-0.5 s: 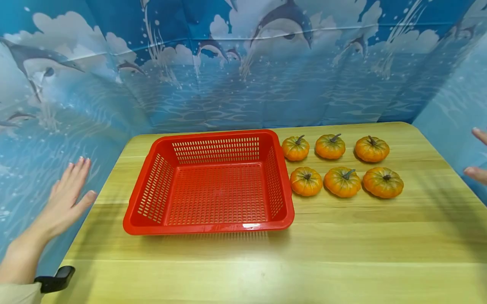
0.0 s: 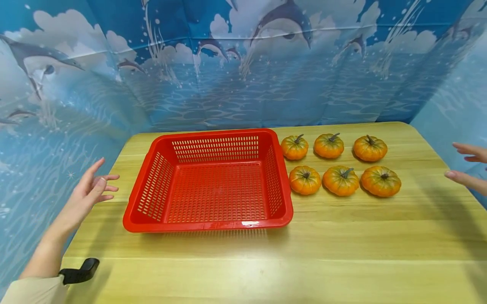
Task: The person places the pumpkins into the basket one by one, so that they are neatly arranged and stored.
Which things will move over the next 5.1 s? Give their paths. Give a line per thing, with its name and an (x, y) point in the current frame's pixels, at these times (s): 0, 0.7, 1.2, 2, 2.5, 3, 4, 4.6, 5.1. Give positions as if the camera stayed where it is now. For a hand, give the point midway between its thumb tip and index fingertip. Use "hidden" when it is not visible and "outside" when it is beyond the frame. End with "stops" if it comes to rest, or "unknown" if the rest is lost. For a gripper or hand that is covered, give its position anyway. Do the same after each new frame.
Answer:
small orange pumpkin: (380, 182) (380, 182) (380, 182) (378, 179) (380, 178) (382, 167) (355, 146) (319, 134) (287, 130)
left hand: (113, 170) (150, 171) stops
right hand: (459, 156) (406, 171) (394, 174) (385, 174) (388, 172) (391, 162) (363, 142) (328, 129) (294, 125)

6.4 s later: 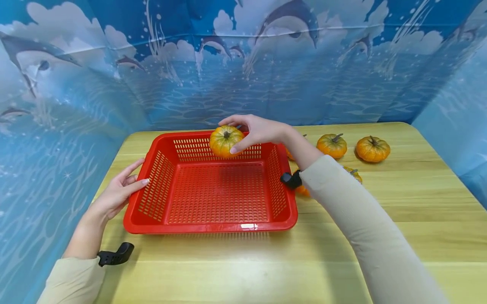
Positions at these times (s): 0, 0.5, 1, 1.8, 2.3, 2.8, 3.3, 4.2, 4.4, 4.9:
small orange pumpkin: (227, 141) (212, 147) (200, 162) (189, 174) stops
right hand: (232, 137) (217, 143) (204, 159) (194, 171) (197, 168) (195, 166) (198, 148) (250, 109) (274, 108) (334, 123)

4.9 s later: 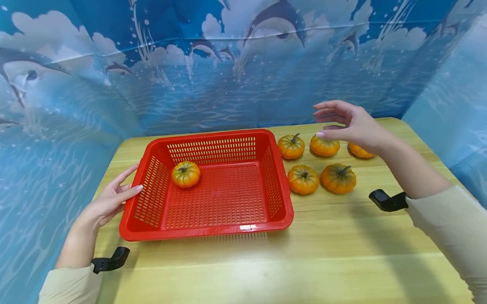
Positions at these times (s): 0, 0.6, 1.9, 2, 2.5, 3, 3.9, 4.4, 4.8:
small orange pumpkin: (338, 178) (338, 178) (338, 178) (338, 178) (336, 179) (335, 179) (332, 164) (314, 158) (297, 157)
right hand: (324, 121) (358, 153) (352, 176) (351, 176) (349, 175) (348, 174) (347, 159) (329, 151) (311, 149)

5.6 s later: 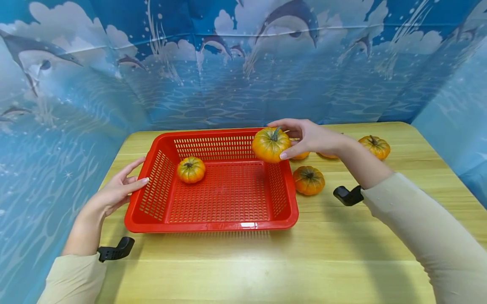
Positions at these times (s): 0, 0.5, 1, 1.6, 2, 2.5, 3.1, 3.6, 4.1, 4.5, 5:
small orange pumpkin: (271, 144) (245, 137) (222, 139) (217, 152) (221, 159) (223, 165) stops
right hand: (282, 140) (255, 131) (231, 135) (226, 148) (229, 155) (230, 162) (231, 164) (230, 158) (228, 147) (232, 128) (255, 122)

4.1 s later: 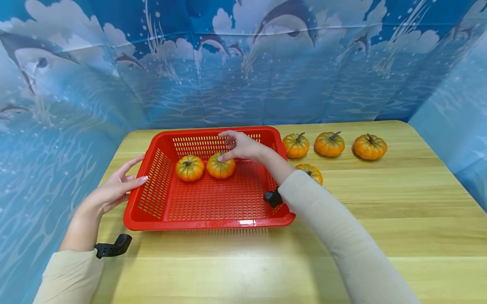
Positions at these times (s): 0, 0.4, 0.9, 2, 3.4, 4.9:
small orange pumpkin: (309, 175) (309, 175) (309, 175) (309, 175) (307, 175) (276, 135)
right hand: (226, 146) (230, 128) (253, 121) (321, 154) (317, 171) (286, 130)

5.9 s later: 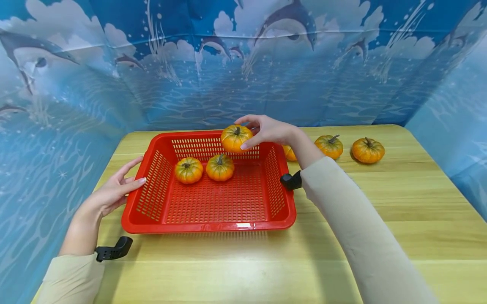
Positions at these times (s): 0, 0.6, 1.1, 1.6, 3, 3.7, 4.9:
small orange pumpkin: (237, 139) (236, 156) (243, 164) stops
right hand: (245, 134) (242, 153) (248, 158) (247, 164) (248, 154) (290, 118) (381, 131)

